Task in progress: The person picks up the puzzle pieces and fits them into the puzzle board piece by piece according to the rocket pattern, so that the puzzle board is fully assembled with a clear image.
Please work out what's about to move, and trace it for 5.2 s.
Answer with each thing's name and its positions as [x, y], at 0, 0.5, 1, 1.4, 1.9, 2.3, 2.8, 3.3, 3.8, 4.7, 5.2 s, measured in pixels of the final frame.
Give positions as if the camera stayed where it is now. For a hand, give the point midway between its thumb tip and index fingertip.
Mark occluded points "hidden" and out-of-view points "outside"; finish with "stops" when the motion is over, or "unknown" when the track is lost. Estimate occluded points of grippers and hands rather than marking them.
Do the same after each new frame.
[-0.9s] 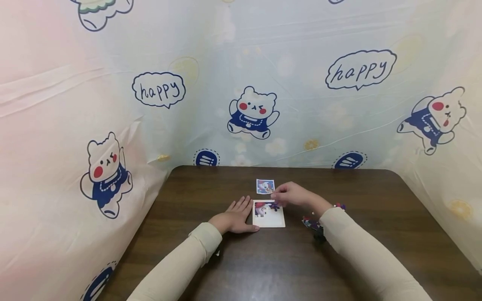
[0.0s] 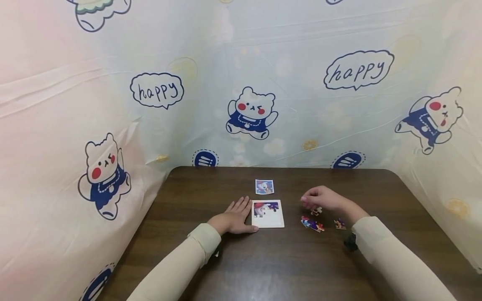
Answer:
white and orange puzzle piece: [316, 212] [316, 212] [316, 211] [315, 211] [314, 210] [309, 204] [301, 203] [292, 205] [279, 210] [268, 213] [267, 213]
right hand: [296, 201] [305, 204] [310, 207] [309, 211] [308, 208] [306, 202] [297, 199] [286, 200] [273, 202] [259, 207] [258, 208]

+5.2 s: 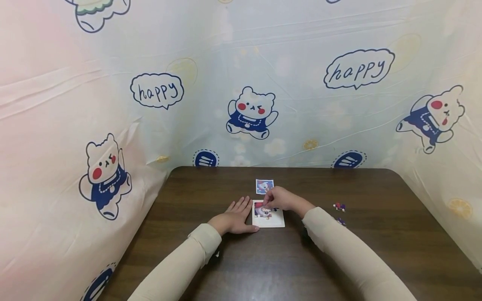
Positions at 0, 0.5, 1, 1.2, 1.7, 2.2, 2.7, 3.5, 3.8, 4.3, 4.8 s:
right hand: [258, 208] [258, 209] [258, 209] [258, 208] [258, 208] [260, 207] [271, 203] [305, 196] [317, 194] [327, 197] [330, 205]

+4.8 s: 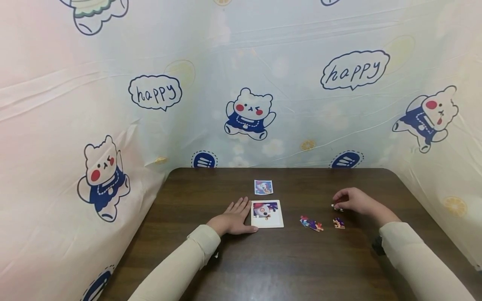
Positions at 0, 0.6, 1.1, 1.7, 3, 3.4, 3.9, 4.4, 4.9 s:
red and purple puzzle piece: [337, 207] [337, 206] [332, 204] [313, 204] [281, 212] [275, 213] stops
right hand: [328, 204] [328, 208] [327, 202] [308, 203] [274, 209] [268, 210] stops

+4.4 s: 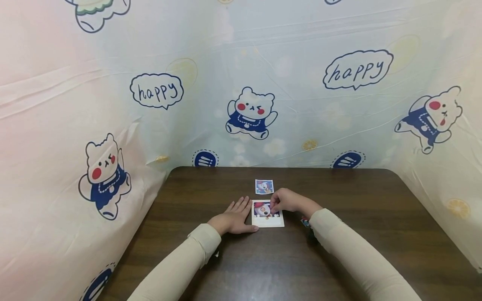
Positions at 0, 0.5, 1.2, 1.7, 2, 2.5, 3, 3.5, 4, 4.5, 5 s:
right hand: [265, 211] [265, 210] [265, 210] [268, 205] [275, 203] [287, 205] [300, 207] [318, 211] [331, 219] stops

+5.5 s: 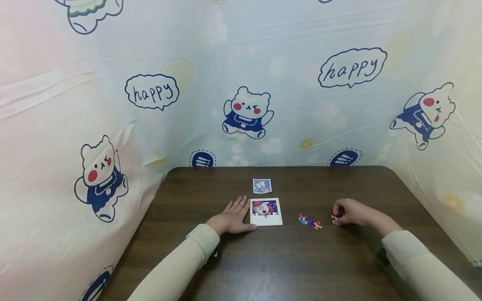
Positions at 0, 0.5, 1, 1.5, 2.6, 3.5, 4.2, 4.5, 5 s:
purple and orange corner puzzle piece: [336, 218] [336, 217] [335, 216] [335, 217] [307, 211] [282, 215] [274, 218] stops
right hand: [328, 220] [328, 219] [327, 218] [328, 213] [301, 206] [276, 210] [266, 214] stops

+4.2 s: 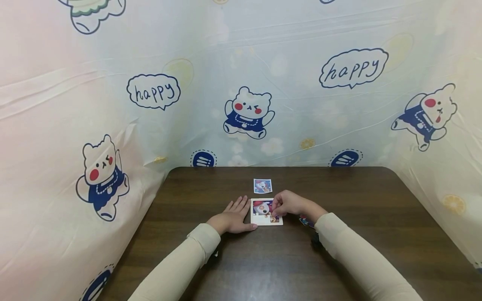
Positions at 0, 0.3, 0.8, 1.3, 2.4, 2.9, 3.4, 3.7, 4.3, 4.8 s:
blue corner puzzle piece: [304, 221] [304, 221] [304, 221] [304, 221] [304, 221] [304, 220] [303, 219] [304, 220] [297, 213] [285, 215]
right hand: [267, 214] [267, 214] [266, 214] [266, 215] [288, 213] [293, 217] [296, 220] [295, 218] [289, 208] [276, 209]

